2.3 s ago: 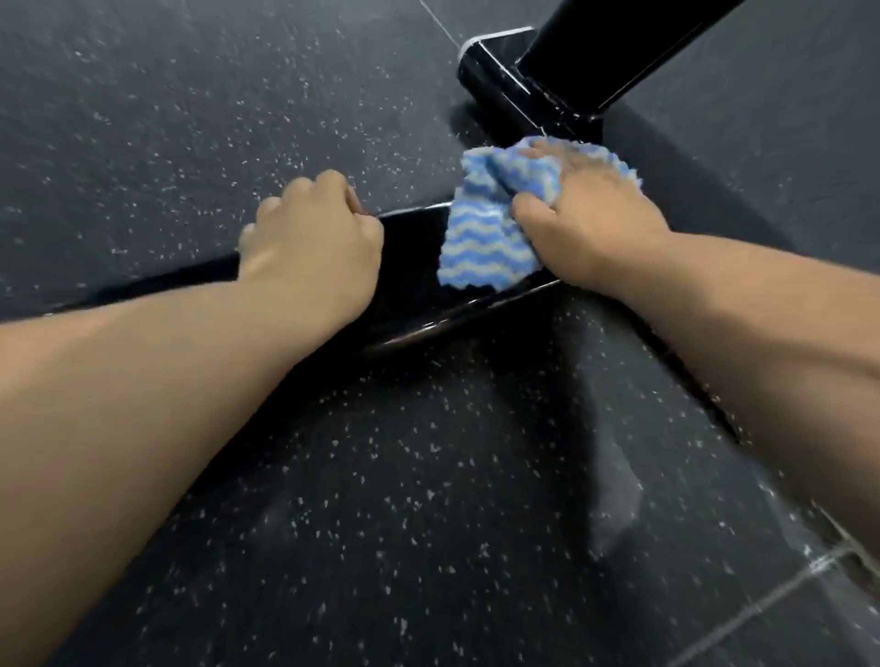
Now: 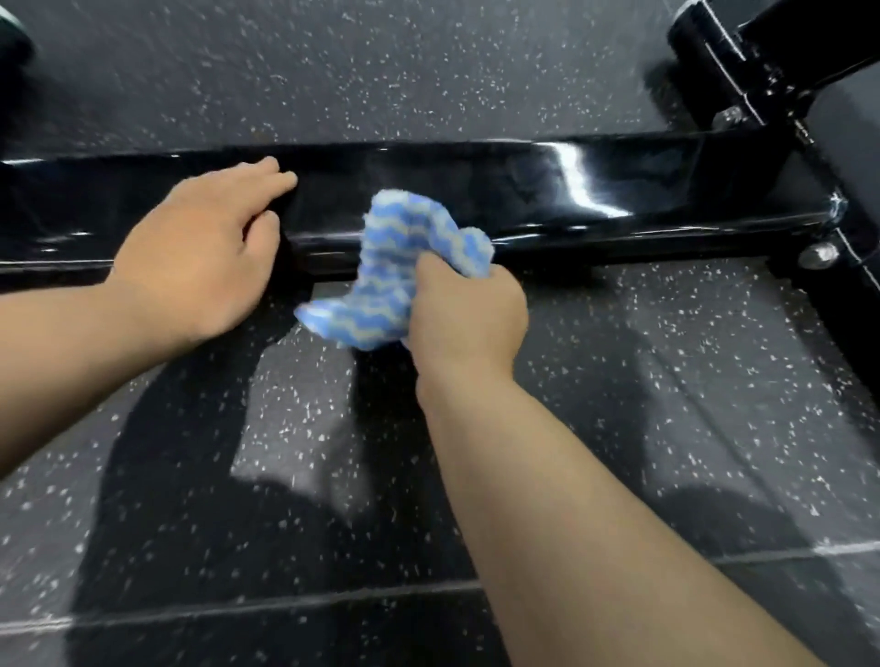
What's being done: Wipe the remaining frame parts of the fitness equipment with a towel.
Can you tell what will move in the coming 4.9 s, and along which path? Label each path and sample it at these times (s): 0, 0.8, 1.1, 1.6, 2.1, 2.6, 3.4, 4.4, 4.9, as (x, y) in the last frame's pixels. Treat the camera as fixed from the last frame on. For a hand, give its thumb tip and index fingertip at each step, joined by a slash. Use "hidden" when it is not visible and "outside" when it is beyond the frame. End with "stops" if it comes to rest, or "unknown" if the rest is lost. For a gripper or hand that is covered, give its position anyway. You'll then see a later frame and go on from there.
blue and white wavy-striped towel: (392, 271) (433, 222) (416, 231) (356, 219) (205, 233) (513, 254) (718, 134) (789, 143) (598, 203)
left hand: (271, 214)/(287, 173) (409, 134)/(431, 55) (423, 247)/(426, 192) (379, 248)/(372, 177) (215, 249)/(214, 179) (559, 170)/(561, 120) (533, 180)/(553, 142) (531, 166)/(556, 150) (402, 191)/(435, 180)
right hand: (430, 250)/(442, 261) (450, 135)/(416, 97) (525, 150)/(497, 130) (495, 147)/(454, 128) (495, 139)/(456, 129) (618, 217)/(551, 266) (737, 161)/(733, 140) (850, 184)/(857, 146) unknown

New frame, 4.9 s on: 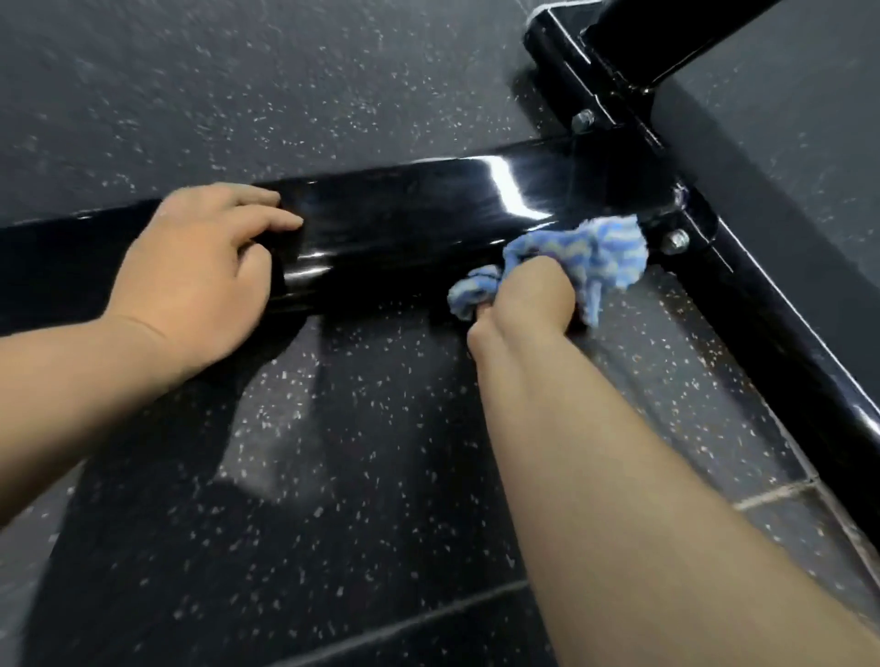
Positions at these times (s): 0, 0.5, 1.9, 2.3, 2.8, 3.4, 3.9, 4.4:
blue and white wavy-striped towel: (459, 224) (231, 333) outside outside outside (67, 366) hidden hidden
left hand: (250, 242)/(295, 221) outside outside outside outside outside/(62, 343) unknown

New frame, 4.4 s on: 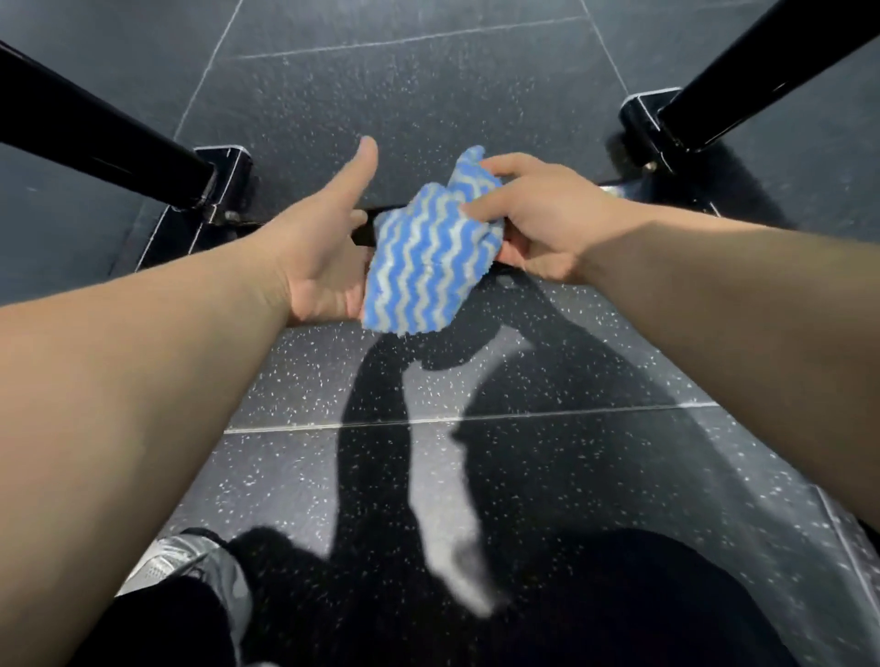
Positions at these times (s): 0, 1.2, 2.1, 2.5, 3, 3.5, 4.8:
blue and white wavy-striped towel: (432, 254) (392, 273) (413, 119) (368, 238) (354, 249) (455, 354) hidden
left hand: (397, 179)/(408, 217) (367, 261)/(381, 233) (369, 67)/(392, 36) (326, 188)/(339, 189) (308, 225)/(310, 251) (417, 320)/(444, 328) outside
right hand: (458, 217)/(458, 175) (484, 233)/(474, 218) (455, 115)/(434, 100) (385, 220)/(401, 220) (384, 227)/(384, 207) (515, 349)/(512, 342) unknown

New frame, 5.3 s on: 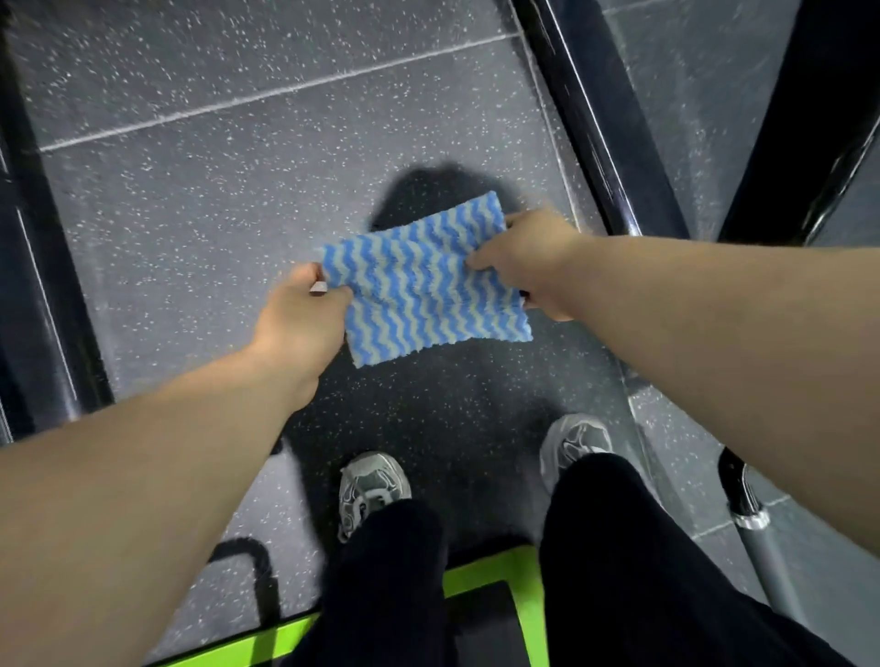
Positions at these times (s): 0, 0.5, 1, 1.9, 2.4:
blue and white wavy-striped towel: (422, 281) (472, 324) (479, 533) outside outside
right hand: (464, 259)/(470, 256) (529, 315)/(523, 302) (519, 480)/(516, 462) outside outside

